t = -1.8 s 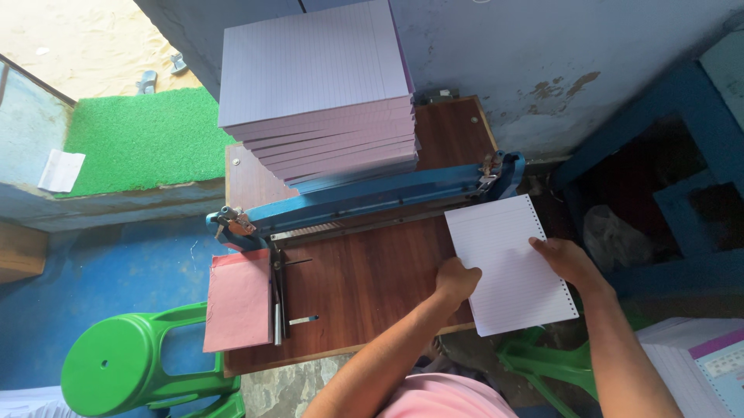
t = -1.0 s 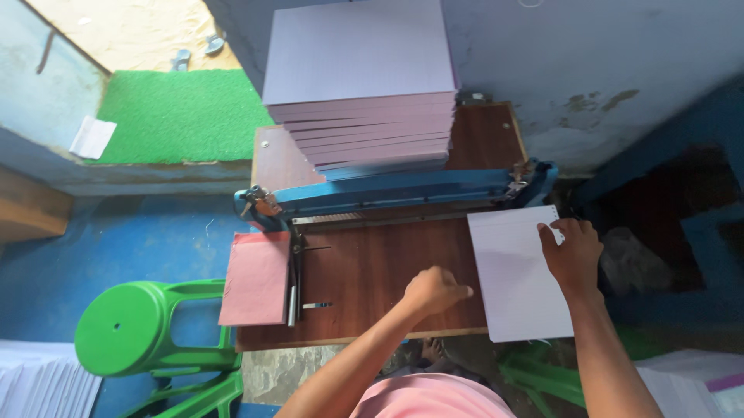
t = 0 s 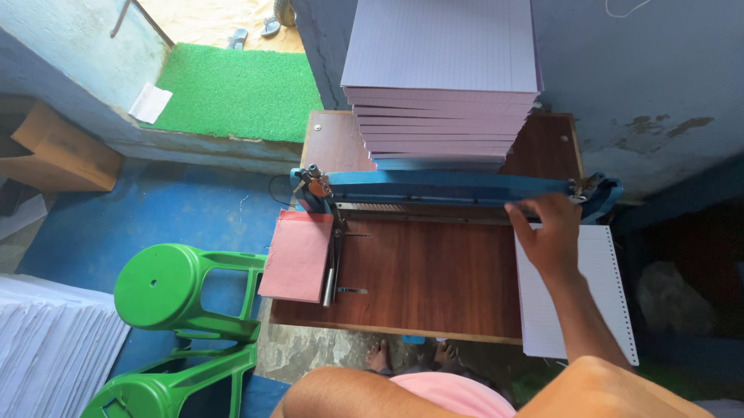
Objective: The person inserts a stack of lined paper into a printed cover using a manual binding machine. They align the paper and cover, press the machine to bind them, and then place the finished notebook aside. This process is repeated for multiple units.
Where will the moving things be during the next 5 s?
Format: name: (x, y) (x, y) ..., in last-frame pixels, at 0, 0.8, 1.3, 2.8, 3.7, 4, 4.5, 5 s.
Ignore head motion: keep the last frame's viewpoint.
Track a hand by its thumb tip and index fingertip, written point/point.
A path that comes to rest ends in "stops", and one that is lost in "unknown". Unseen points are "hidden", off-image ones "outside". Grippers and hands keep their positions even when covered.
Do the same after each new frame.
lined sheets with calendar back cover: (442, 38) (442, 38) (442, 38) (447, 34) (466, 30) (480, 84) (438, 223) (435, 240)
left hand: outside (605, 375)/(589, 410) (552, 370)/(494, 378) (375, 47)/(367, 9) (360, 32)/(352, 21) (339, 84)/(339, 69) (370, 218)/(369, 211) (375, 237)/(371, 213)
right hand: (508, 208)/(521, 208) (441, 100)/(453, 68) (442, 97)/(452, 71) (434, 108)/(462, 76) (573, 51)/(581, 44) (590, 91)/(611, 86) (502, 230)/(505, 221) (499, 244)/(506, 218)

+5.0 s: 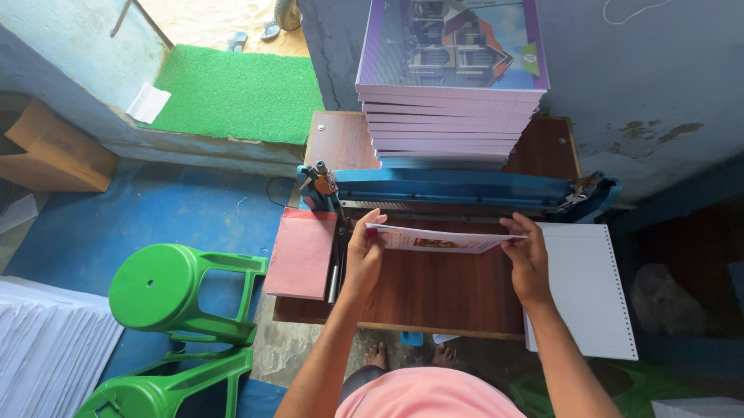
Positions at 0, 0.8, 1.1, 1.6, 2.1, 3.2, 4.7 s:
lined sheets with calendar back cover: (442, 239) (441, 233) (441, 234) (438, 233) (438, 231) (439, 245) (404, 249)
left hand: (384, 236)/(380, 212) (374, 228)/(381, 217) (375, 230)/(381, 219) (373, 223)/(380, 221) (375, 222)/(380, 220) (373, 252)/(378, 243) (382, 303)/(376, 296)
right hand: (506, 242)/(513, 218) (501, 232)/(500, 224) (499, 234)/(498, 224) (500, 231)/(498, 225) (498, 228)/(493, 222) (520, 248)/(509, 249) (457, 269)/(451, 267)

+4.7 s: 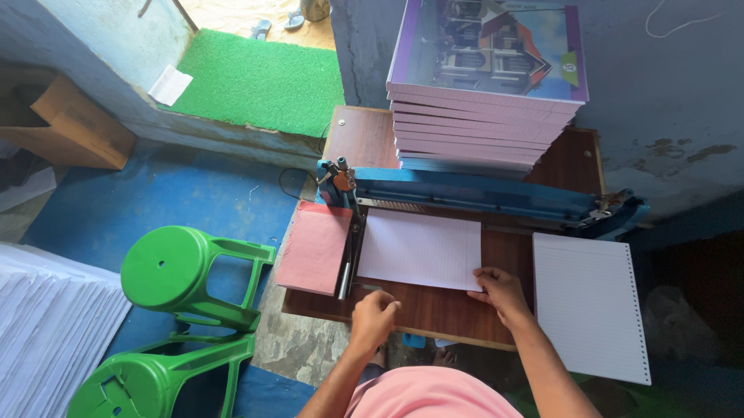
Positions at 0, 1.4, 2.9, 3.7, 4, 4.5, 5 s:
lined sheets with calendar back cover: (421, 248) (426, 251) (423, 249) (423, 250) (425, 251) (430, 262) (436, 253)
left hand: (397, 301)/(390, 294) (392, 276)/(399, 277) (390, 274)/(398, 277) (391, 275)/(398, 277) (391, 276)/(398, 278) (419, 316)/(414, 299) (433, 275)/(442, 268)
right hand: (475, 273)/(469, 271) (483, 274)/(481, 265) (475, 271)/(476, 261) (474, 272)/(476, 262) (476, 267)/(473, 267) (484, 288)/(487, 286) (504, 267)/(500, 270)

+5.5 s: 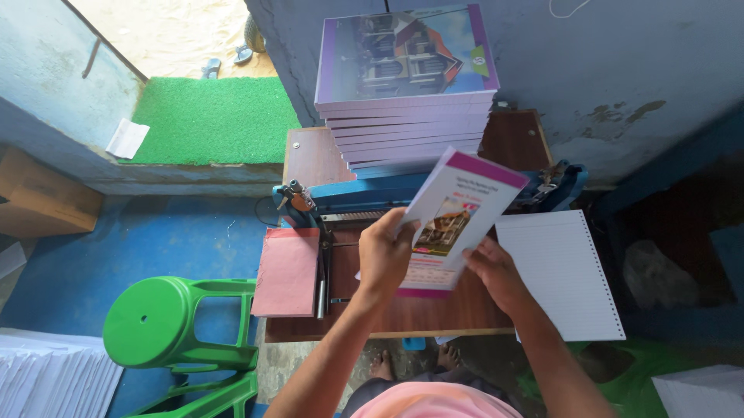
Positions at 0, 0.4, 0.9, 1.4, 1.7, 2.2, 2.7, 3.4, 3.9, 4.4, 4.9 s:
lined sheets with calendar back cover: (451, 223) (490, 256) (548, 280) (556, 276) stops
left hand: (411, 223)/(415, 211) (452, 252)/(451, 247) (513, 280)/(502, 282) (521, 273)/(506, 269) (523, 273)/(505, 266) (522, 272)/(503, 261) (522, 272)/(500, 257) (445, 165)/(445, 158) (368, 113)/(364, 86) (354, 104)/(360, 97) (352, 102)/(358, 98)
right hand: (468, 247)/(462, 231) (529, 267)/(525, 258) (582, 283)/(586, 271) (587, 277)/(595, 260) (589, 278)/(597, 261) (589, 279)/(596, 261) (590, 277)/(597, 261) (549, 134)/(553, 121) (458, 101)/(460, 89) (460, 97)/(461, 87) (458, 108)/(462, 98)

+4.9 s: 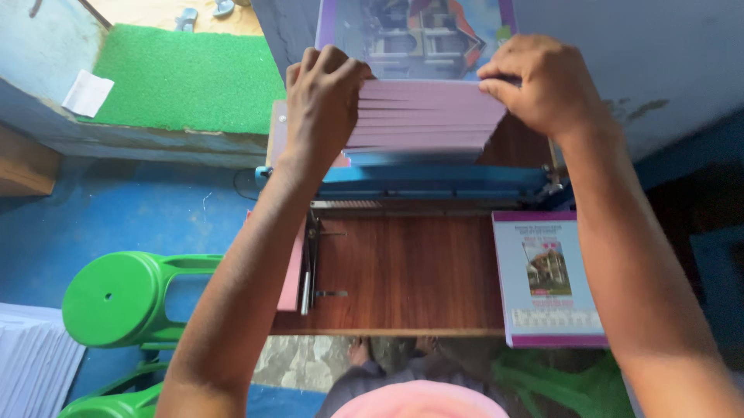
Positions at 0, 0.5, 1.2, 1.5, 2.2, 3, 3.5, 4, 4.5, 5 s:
lined sheets with house front cover: (416, 33) (417, 28) (419, 30) (421, 31) (415, 16) (431, 41) (464, 72) (418, 196) (408, 236) (411, 236)
left hand: (359, 78)/(367, 74) (358, 81)/(368, 74) (363, 85)/(357, 68) (364, 89)/(355, 73) (417, 74)/(419, 38) (383, 64)/(395, 50) (326, 71)/(311, 58) (340, 192)/(334, 184) (350, 238)/(345, 225) (350, 237)/(344, 222)
right hand: (480, 95)/(485, 84) (485, 86)/(484, 71) (489, 86)/(486, 73) (490, 86)/(489, 76) (488, 43)/(499, 45) (517, 63)/(519, 47) (589, 85)/(594, 77) (500, 199)/(496, 190) (465, 236)/(467, 216) (466, 231)/(468, 213)

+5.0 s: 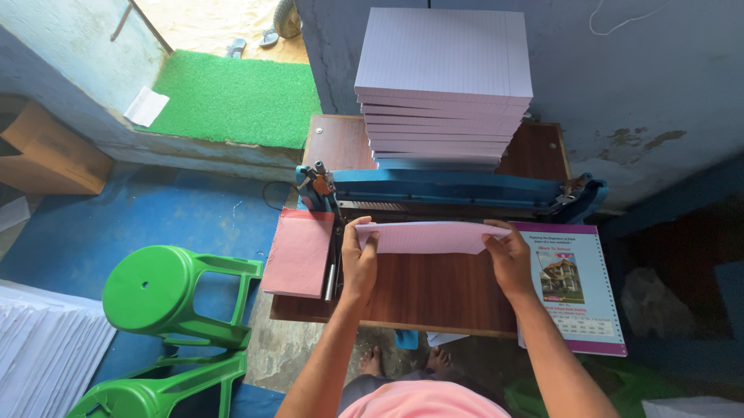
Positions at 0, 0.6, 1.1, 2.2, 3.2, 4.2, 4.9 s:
lined sheets with house front cover: (430, 237) (430, 235) (429, 239) (427, 255) (413, 245) stops
left hand: (375, 232)/(371, 218) (369, 233)/(370, 220) (367, 234)/(370, 230) (362, 275)/(373, 262) (362, 284)/(366, 256) (381, 264)/(386, 268) (387, 265)/(388, 267)
right hand: (481, 231)/(484, 216) (484, 226)/(482, 218) (495, 236)/(493, 232) (490, 268)/(486, 260) (461, 260)/(463, 251) (457, 262)/(456, 253) (445, 286)/(448, 248)

